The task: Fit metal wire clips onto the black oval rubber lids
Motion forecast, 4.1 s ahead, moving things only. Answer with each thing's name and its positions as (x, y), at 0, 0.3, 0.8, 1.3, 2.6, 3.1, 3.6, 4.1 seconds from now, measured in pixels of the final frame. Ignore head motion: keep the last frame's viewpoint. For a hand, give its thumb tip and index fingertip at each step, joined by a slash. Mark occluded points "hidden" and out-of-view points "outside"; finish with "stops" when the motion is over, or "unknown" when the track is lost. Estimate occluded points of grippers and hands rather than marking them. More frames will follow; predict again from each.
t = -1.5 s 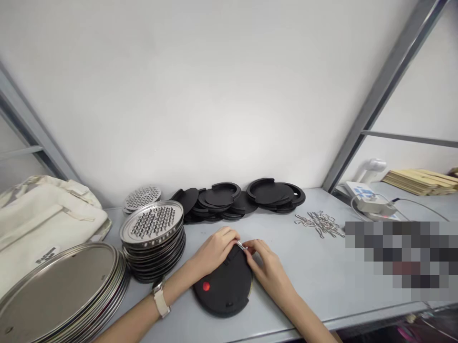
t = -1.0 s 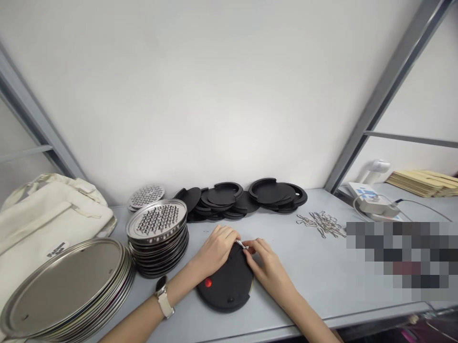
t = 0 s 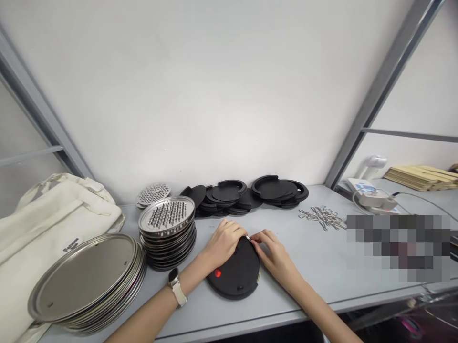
right hand: (256, 242)/(251, 244) (253, 244)/(250, 246) (255, 244)/(251, 244) (255, 244)/(249, 241) (255, 242)/(251, 245) (249, 236)/(251, 242) (247, 240)/(245, 237) (248, 240)/(245, 239)

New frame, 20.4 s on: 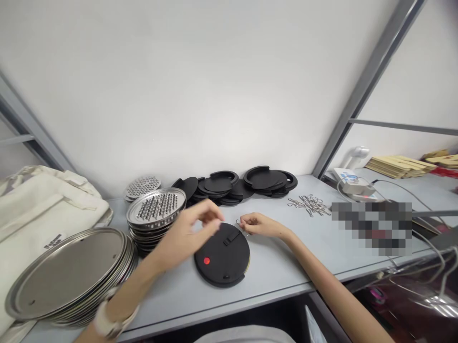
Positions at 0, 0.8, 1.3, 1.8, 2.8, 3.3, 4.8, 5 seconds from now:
left hand: (224, 224)/(226, 224) (228, 223)/(231, 225) (229, 221)/(227, 228) (224, 218)/(222, 218) (232, 231)/(234, 237) (225, 231)/(226, 232) (235, 239)/(222, 243) (235, 239)/(223, 243)

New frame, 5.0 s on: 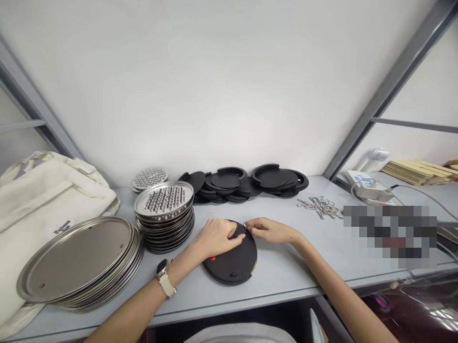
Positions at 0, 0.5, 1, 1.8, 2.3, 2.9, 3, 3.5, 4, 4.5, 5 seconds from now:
black oval lid with red dot: (229, 252) (226, 241) (226, 242) (225, 242) (226, 245) (225, 249) stops
metal wire clip: (245, 226) (255, 231) (251, 216) (243, 215) (240, 221) stops
left hand: (242, 236)/(229, 239) (234, 228)/(225, 233) (234, 229)/(226, 233) (217, 212)/(218, 213) (235, 230)/(232, 225) (235, 234)/(234, 229) stops
right hand: (251, 232)/(259, 234) (257, 234)/(263, 237) (252, 218)/(255, 223) (243, 213)/(250, 221) (242, 220)/(252, 227) (241, 221)/(250, 230) (241, 222)/(250, 231) (241, 221)/(247, 232) (241, 221)/(247, 232) (240, 221)/(246, 232) (239, 221)/(237, 232)

